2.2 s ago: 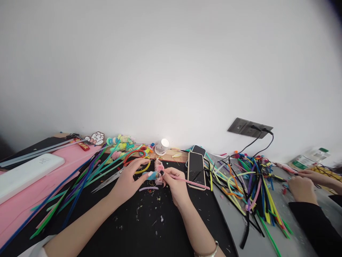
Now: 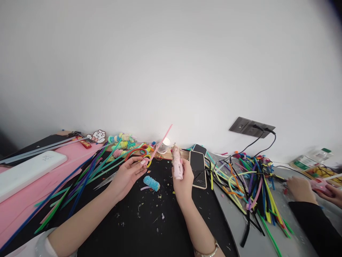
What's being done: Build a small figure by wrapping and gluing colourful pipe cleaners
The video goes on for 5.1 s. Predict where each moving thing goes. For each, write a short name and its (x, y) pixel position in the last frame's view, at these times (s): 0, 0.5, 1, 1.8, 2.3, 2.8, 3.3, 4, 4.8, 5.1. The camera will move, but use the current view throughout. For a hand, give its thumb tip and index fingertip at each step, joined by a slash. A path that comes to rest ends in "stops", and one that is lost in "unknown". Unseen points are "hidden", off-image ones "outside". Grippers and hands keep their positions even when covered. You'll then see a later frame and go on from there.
pink pipe cleaner with a coiled end: (158, 146) (166, 157) (161, 150) (165, 169) (164, 165) (147, 145) (148, 143) (147, 142) (141, 139) (149, 142)
pink hot glue gun: (177, 163) (180, 167) (187, 163) (174, 169) (175, 169) (174, 167) (171, 167) (171, 168) (169, 167) (163, 170)
left hand: (145, 161)/(142, 159) (154, 170)/(154, 167) (149, 165)/(149, 164) (157, 175)/(155, 176) (159, 179)/(158, 182) (147, 162)/(146, 161) (147, 162)/(146, 161) (147, 162)/(146, 161) (144, 160)/(143, 158) (150, 164)/(149, 163)
right hand: (176, 168)/(177, 160) (169, 169)/(172, 165) (175, 165)/(176, 160) (167, 170)/(167, 168) (166, 170)/(167, 170) (165, 171)/(162, 166) (163, 172)/(161, 174) (162, 173)/(162, 177) (166, 173)/(166, 170) (170, 178)/(168, 166)

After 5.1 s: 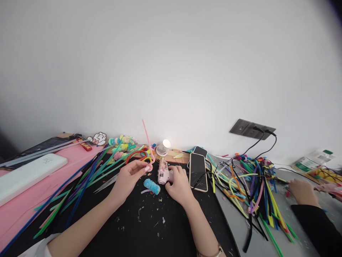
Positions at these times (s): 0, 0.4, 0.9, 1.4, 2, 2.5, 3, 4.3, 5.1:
pink pipe cleaner with a coiled end: (150, 144) (171, 170) (179, 170) (177, 170) (178, 174) (179, 182) stops
left hand: (150, 167)/(149, 166) (159, 182)/(159, 185) (157, 178)/(157, 179) (156, 176)/(155, 176) (155, 173)/(154, 173) (154, 172)/(154, 170) (153, 171)/(152, 169) (156, 173)/(154, 169) (151, 168)/(154, 166)
right hand: (171, 181)/(169, 168) (168, 175)/(167, 176) (169, 173)/(169, 181) (166, 173)/(167, 181) (162, 175)/(163, 183) (161, 176)/(161, 184) (159, 175)/(155, 182) (160, 175)/(156, 177) (161, 174)/(158, 175)

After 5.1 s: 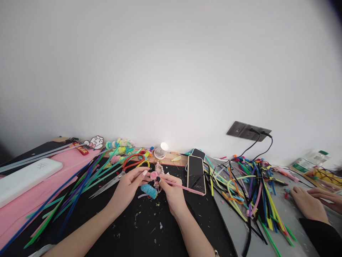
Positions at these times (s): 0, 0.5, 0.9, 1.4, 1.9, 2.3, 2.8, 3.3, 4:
left hand: (147, 171)/(151, 169) (146, 171)/(149, 168) (146, 170)/(148, 168) (146, 172)/(146, 168) (146, 172)/(145, 176) (143, 170)/(142, 176) (141, 166)/(141, 171) (140, 165)/(143, 169) (137, 164)/(134, 180)

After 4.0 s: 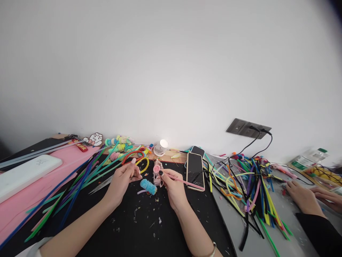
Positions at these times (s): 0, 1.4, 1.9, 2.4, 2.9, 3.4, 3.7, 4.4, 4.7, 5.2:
pink pipe cleaner with a coiled end: (179, 179) (179, 180) (179, 179) (179, 179) (180, 179) (180, 179) (180, 180) (166, 197) (164, 199) (179, 184)
blue coiled pipe cleaner body: (149, 186) (149, 186) (149, 186) (149, 186) (149, 186) (147, 183) (146, 175) (144, 177) (144, 177) (142, 173)
left hand: (136, 160)/(133, 176) (137, 159)/(142, 162) (147, 170)/(145, 165) (142, 165)/(144, 162) (152, 184)/(155, 174) (151, 186)/(151, 182) (150, 177)/(148, 172) (150, 177)/(145, 175) (149, 177)/(144, 176) (148, 175)/(143, 172)
right hand: (160, 171)/(158, 172) (160, 172)/(158, 173) (161, 172)/(158, 172) (161, 171)/(157, 173) (162, 171)/(159, 172) (163, 170)/(160, 171) (163, 170)/(159, 171) (158, 175)/(152, 174) (156, 177)/(151, 176) (163, 172)/(158, 172)

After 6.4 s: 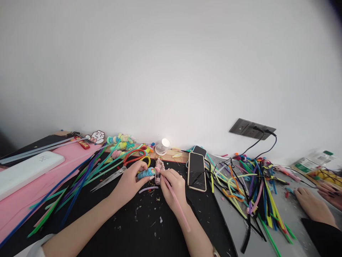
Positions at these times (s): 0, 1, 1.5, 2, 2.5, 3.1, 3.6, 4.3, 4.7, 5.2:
pink pipe cleaner with a coiled end: (174, 196) (166, 200) (167, 200) (168, 199) (167, 200) (173, 196) (172, 195) (171, 197) (172, 199) (176, 194)
left hand: (151, 175)/(147, 172) (150, 175)/(148, 174) (151, 176)/(151, 169) (151, 176)/(154, 169) (152, 176)/(153, 171) stops
right hand: (164, 175)/(156, 174) (159, 176)/(153, 175) (158, 175)/(153, 176) (160, 175)/(154, 176) (158, 176)/(152, 175) (162, 177)/(160, 170) (161, 175)/(154, 165) (160, 176)/(153, 168) (160, 175)/(154, 166) (159, 174)/(154, 170)

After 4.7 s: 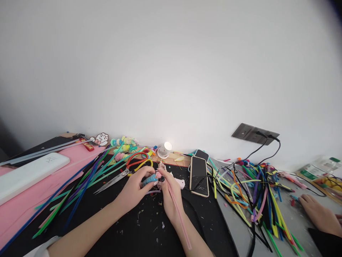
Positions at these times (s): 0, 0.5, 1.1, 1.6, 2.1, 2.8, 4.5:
pink pipe cleaner with a coiled end: (175, 204) (179, 198) (177, 201) (177, 199) (177, 200) (176, 201) (160, 178)
blue coiled pipe cleaner body: (150, 180) (150, 180) (150, 180) (149, 180) (151, 179) (151, 179) (138, 173)
left hand: (156, 180)/(157, 175) (157, 180)/(156, 175) (156, 182)/(154, 171) (157, 181)/(156, 179) (157, 181)/(158, 183) (155, 176)/(162, 177) (139, 162)/(144, 166)
right hand: (163, 179)/(157, 170) (162, 178)/(157, 173) (160, 179)/(157, 172) (160, 178)/(155, 171) (159, 179)/(155, 171) (158, 183)/(154, 172) (178, 169)/(176, 175)

